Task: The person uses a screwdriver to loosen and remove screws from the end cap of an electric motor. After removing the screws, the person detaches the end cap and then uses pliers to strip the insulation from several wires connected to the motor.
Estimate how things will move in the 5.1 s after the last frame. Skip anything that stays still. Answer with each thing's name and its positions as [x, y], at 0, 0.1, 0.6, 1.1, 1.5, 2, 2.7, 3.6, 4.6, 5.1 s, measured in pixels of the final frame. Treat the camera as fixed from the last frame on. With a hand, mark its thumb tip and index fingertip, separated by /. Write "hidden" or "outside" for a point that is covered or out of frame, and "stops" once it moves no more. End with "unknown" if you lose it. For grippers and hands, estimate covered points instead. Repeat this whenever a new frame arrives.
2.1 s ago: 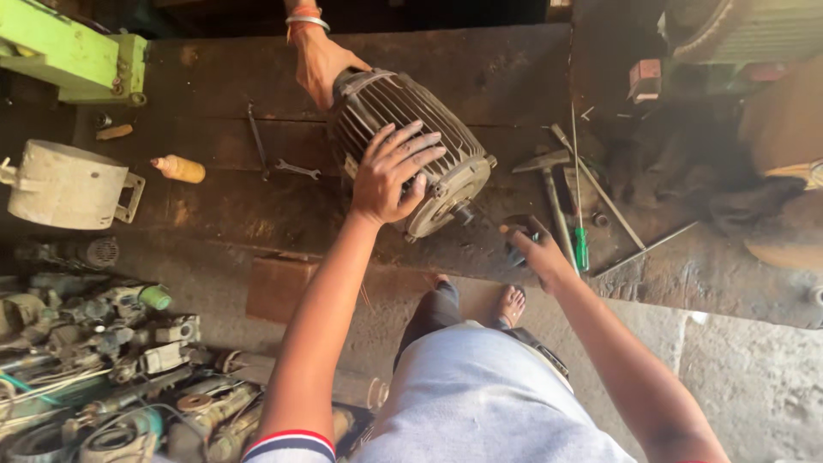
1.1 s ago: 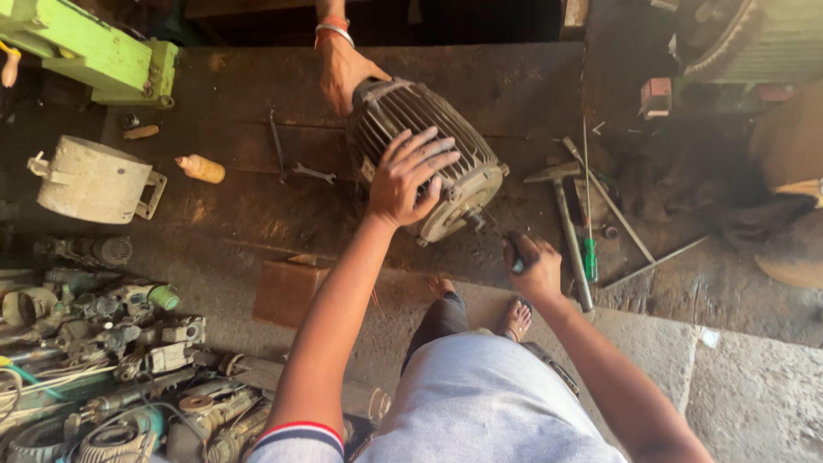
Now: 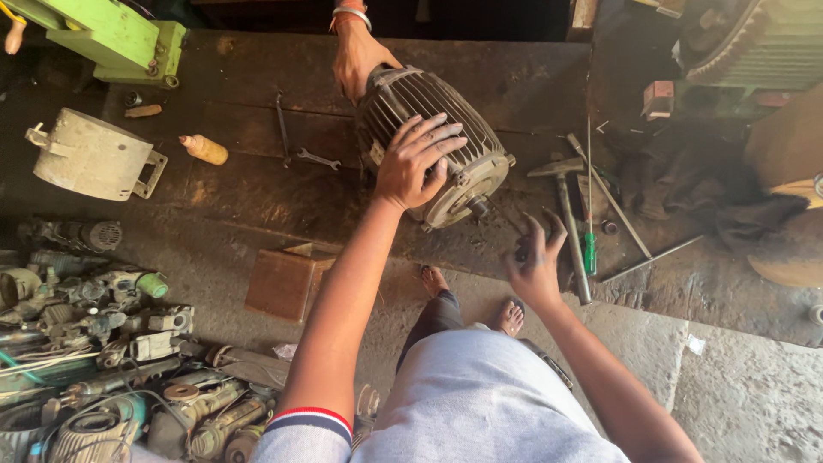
right hand: [513, 254]/[533, 213] [514, 261]/[530, 211] [520, 251]/[505, 221] [512, 241]/[513, 230] [511, 230]/[524, 229] [515, 229]/[534, 210] [514, 245]/[539, 199] [515, 236]/[520, 236] [520, 231]/[521, 235] [519, 236]/[521, 228]

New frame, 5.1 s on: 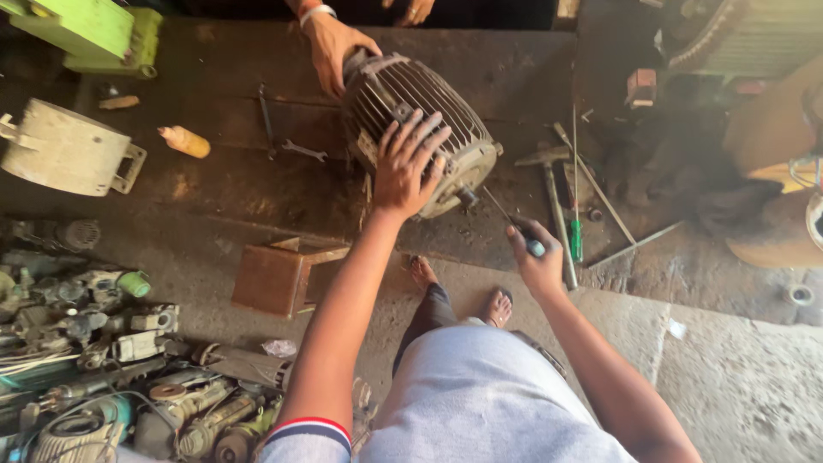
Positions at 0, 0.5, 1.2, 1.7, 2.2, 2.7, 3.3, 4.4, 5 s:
short teal-handled screwdriver: [527, 239] [515, 237] [530, 212] stops
long green-handled screwdriver: [576, 219] [576, 219] [585, 226] [537, 303] [521, 300] [519, 289] [519, 274] [523, 304] [520, 299]
left hand: [440, 157]/[445, 128] [438, 161]/[446, 131] [447, 166]/[450, 138] [465, 205]/[441, 151] [464, 201]/[444, 150] [463, 197]/[444, 151] [466, 203]/[445, 149] [462, 203]/[441, 146] [459, 206]/[442, 153]
right hand: [509, 231]/[511, 223] [503, 231]/[509, 214] [577, 235]/[594, 210] [549, 324]/[549, 297] [539, 324]/[533, 297] [552, 327]/[529, 292] [544, 316]/[535, 284] [527, 308]/[544, 308] [538, 309]/[539, 321]

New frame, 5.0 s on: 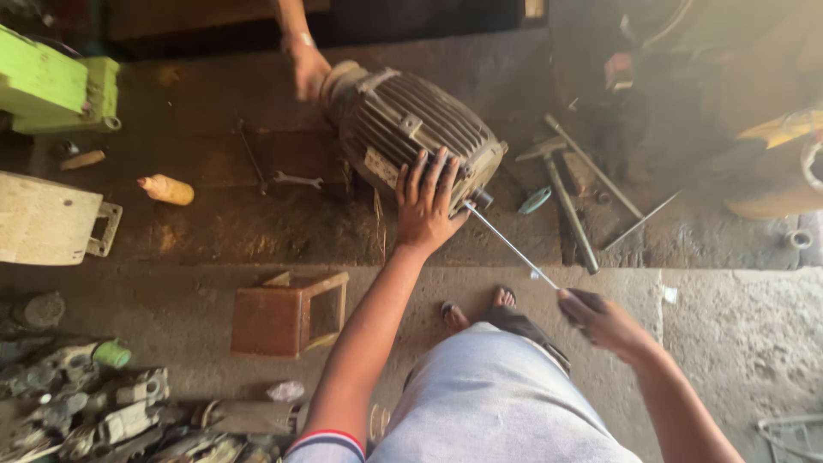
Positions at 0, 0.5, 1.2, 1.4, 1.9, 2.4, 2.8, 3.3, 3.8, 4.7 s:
ribbed electric motor: [415, 135] [415, 135] [415, 135] [415, 135] [415, 135] [415, 135] [411, 146] [414, 158] [412, 160] [435, 137]
long green-handled screwdriver: [556, 288] [623, 212] [606, 201] [610, 185] stops
metal-handled hammer: [567, 206] [567, 206] [567, 206] [567, 206] [564, 200] [575, 200] [594, 184] stops
motor lead wires: [378, 210] [378, 210] [378, 210] [374, 217] [362, 238] [361, 229] stops
left hand: [471, 210]/[454, 160] [470, 211]/[453, 165] [457, 228]/[435, 184] [426, 239]/[380, 210] [357, 287]/[366, 288] [297, 306]/[309, 304] [305, 174]/[301, 163] [335, 97]/[329, 100] [331, 108]/[321, 118] [375, 88]/[366, 99]
right hand: [564, 295]/[564, 306] [622, 224]/[630, 220] [582, 221]/[602, 193] [562, 231]/[577, 206] [563, 241]/[570, 209] [545, 199]/[565, 175] [427, 149]/[434, 131] [438, 150]/[444, 136] [440, 149]/[441, 136] [437, 115]/[448, 89]

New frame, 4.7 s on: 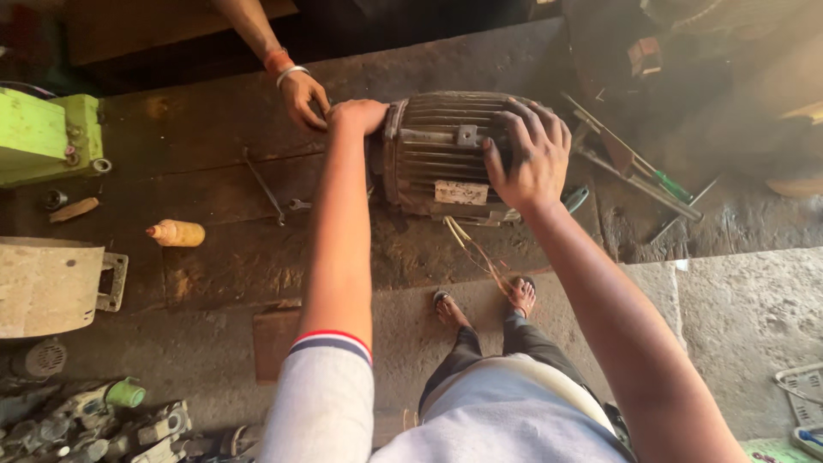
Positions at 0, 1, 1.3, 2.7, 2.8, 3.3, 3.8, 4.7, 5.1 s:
ribbed electric motor: [459, 154] [452, 167] [443, 178] stops
motor lead wires: [471, 247] [471, 247] [455, 239] [424, 238] [422, 235] [429, 251] [440, 238] stops
left hand: [386, 102]/[373, 112] [409, 267]/[407, 253] [455, 251]/[451, 236] [397, 247]/[409, 263] [397, 248]/[406, 260] [410, 312]/[413, 322] [401, 319]/[403, 318] [429, 274]/[431, 263] [432, 288]/[435, 277]
right hand: [489, 143]/[501, 115] [501, 147]/[505, 115] [496, 148]/[501, 113] [481, 186]/[488, 138] [481, 187]/[488, 140] [487, 190]/[493, 149] [501, 166]/[499, 138] stops

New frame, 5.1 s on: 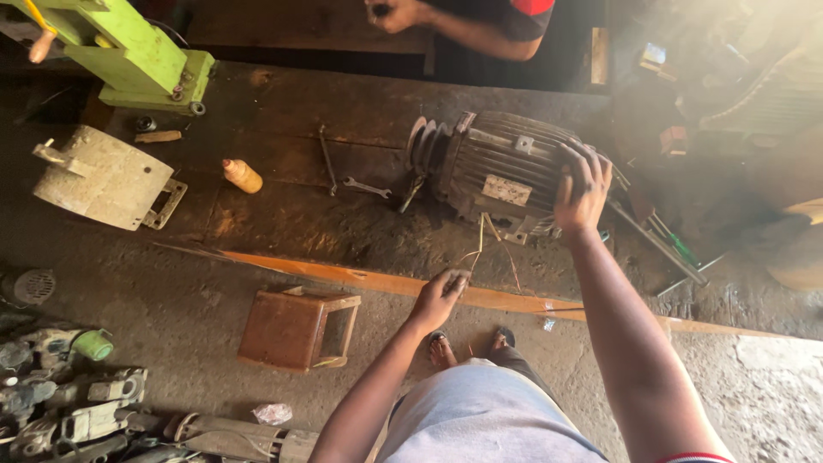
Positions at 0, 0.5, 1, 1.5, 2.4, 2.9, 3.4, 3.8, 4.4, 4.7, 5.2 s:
flat steel blade: hidden [421, 78] [440, 168] [450, 294] [454, 277] [459, 290] [458, 286] [463, 265] [447, 280] [439, 284] [487, 253]
motor lead wires: [484, 237] [484, 237] [484, 237] [483, 227] [468, 236] [468, 239] [467, 235] [470, 225] [466, 236] [461, 236] [451, 235]
left hand: [464, 283]/[467, 275] [421, 273]/[427, 267] [461, 191]/[473, 198] [465, 299]/[460, 289] [441, 294]/[440, 292] [435, 298]/[437, 298] [434, 299]/[436, 298] [431, 288]/[437, 280] [427, 289]/[431, 283] [430, 292]/[433, 288] [432, 286]/[436, 279]
right hand: [567, 169]/[564, 144] [567, 170]/[565, 147] [562, 178]/[565, 155] [518, 261]/[506, 263] [466, 275]/[473, 265] [470, 277]/[471, 272] [460, 285]/[461, 276] [473, 271]/[477, 263] [462, 282]/[465, 274] [465, 285]/[465, 279] [475, 261]/[481, 255]

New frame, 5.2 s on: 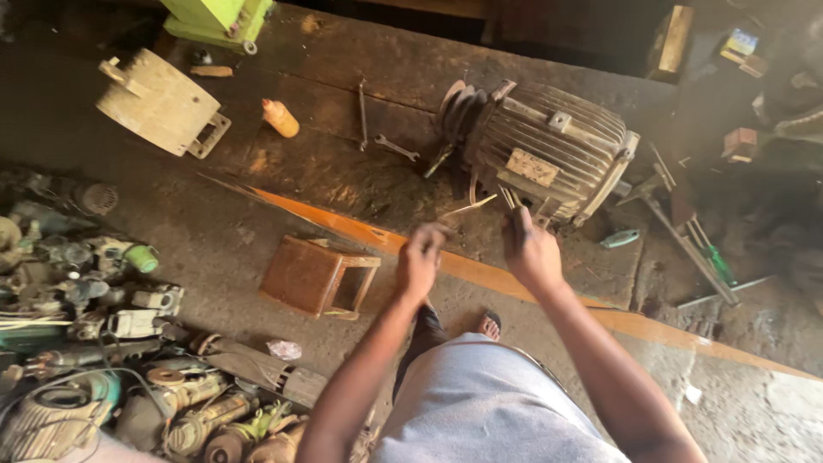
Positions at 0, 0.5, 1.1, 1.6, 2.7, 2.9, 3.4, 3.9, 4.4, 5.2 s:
flat steel blade: [511, 225] [484, 242] [504, 230] [457, 240] [469, 249] [517, 212] [488, 232] [462, 249] [510, 219] [484, 230]
left hand: [450, 252]/[455, 246] [439, 252]/[446, 246] [449, 257]/[455, 253] [434, 252]/[444, 245] [455, 249]/[454, 248] [441, 230]/[446, 227] [440, 254]/[445, 249] [432, 245]/[440, 236] [470, 235]/[470, 214] [455, 240]/[453, 239]
right hand: [498, 232]/[506, 229] [479, 250]/[481, 236] [495, 242]/[500, 232] [476, 248]/[479, 238] [480, 253]/[483, 245] [506, 226]/[512, 220] [483, 254]/[485, 239] [485, 244]/[487, 230] [504, 242]/[505, 236] [479, 243]/[487, 237]

